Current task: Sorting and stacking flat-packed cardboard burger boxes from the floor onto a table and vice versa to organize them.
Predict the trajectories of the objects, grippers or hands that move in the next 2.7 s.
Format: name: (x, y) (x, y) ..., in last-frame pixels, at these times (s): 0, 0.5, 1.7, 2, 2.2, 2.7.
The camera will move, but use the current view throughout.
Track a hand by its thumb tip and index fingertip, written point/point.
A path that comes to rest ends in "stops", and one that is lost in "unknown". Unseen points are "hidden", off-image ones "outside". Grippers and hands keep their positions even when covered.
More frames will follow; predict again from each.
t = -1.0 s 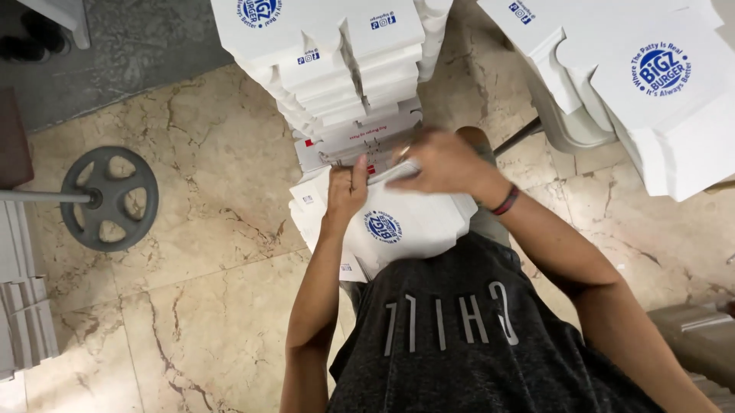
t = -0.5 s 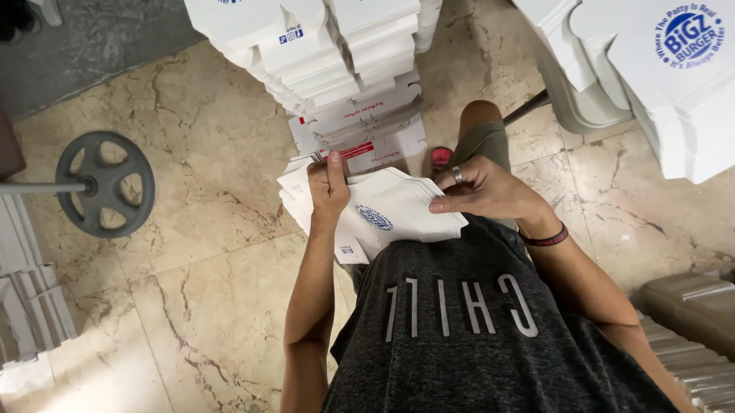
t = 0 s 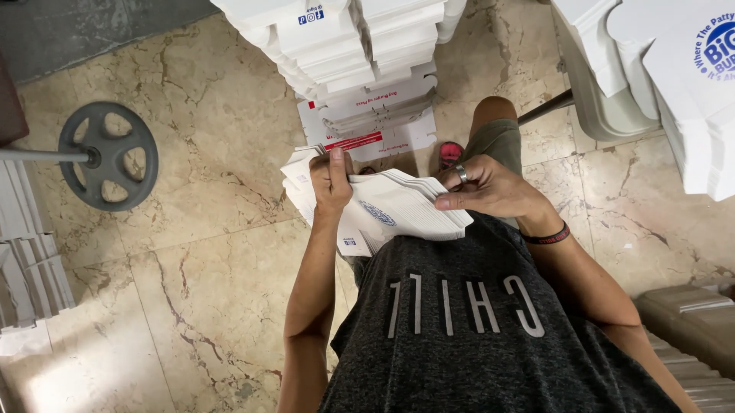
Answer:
right hand: (433, 207)/(443, 213) (446, 181)/(444, 178) (430, 198)/(423, 182) (431, 179)/(416, 169) (420, 205)/(413, 178) (428, 202)/(414, 172)

